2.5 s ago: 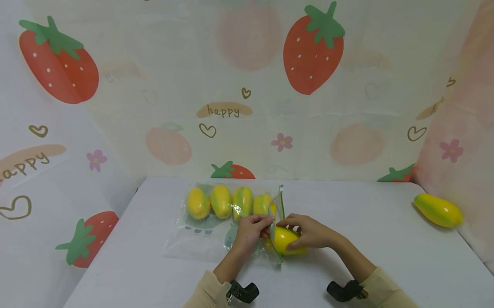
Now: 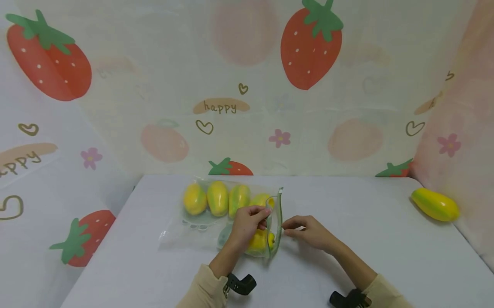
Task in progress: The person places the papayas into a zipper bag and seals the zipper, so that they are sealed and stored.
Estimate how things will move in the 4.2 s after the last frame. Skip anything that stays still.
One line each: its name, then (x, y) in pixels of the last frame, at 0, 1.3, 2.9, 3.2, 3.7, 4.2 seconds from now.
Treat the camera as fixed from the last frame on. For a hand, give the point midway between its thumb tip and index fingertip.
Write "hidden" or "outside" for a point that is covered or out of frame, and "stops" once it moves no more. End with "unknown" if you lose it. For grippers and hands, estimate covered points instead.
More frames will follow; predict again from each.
yellow-green papaya: (435, 204) (435, 204) (432, 204) (431, 203) (418, 203) (386, 211)
right hand: (278, 224) (368, 180) (420, 199) (418, 199) (405, 198) (376, 204)

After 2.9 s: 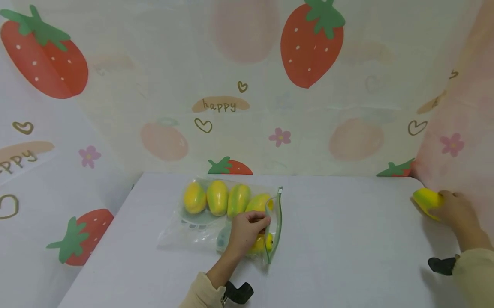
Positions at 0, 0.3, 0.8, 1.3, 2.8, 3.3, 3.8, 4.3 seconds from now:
yellow-green papaya: (434, 204) (433, 204) (420, 203) (388, 212) (321, 225) (301, 237) (283, 234) (276, 236)
left hand: (265, 213) (265, 212) (265, 212) (265, 211) (274, 205) stops
right hand: (421, 199) (420, 199) (406, 198) (377, 204) (315, 220) (297, 228) (281, 226) (276, 227)

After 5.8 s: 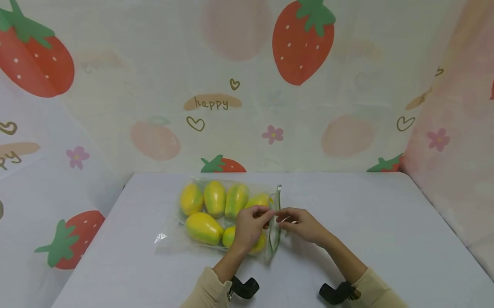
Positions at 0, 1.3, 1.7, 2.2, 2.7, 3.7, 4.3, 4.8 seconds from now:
left hand: (269, 207) (270, 209) (270, 211) (272, 218) (275, 223) (272, 191) (270, 170) (266, 164)
right hand: (271, 216) (274, 192) (272, 189) (271, 185) (270, 181) (271, 178) stops

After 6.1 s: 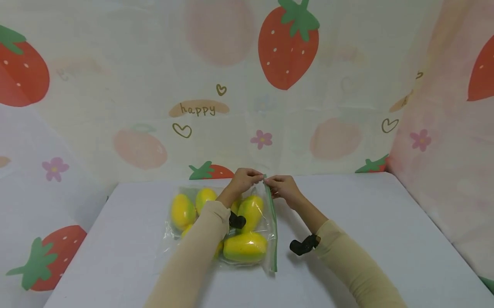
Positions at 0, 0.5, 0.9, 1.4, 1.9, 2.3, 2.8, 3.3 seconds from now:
right hand: (260, 180) (261, 184) (262, 188) (262, 189) (267, 213) (272, 250) (282, 257) (282, 253)

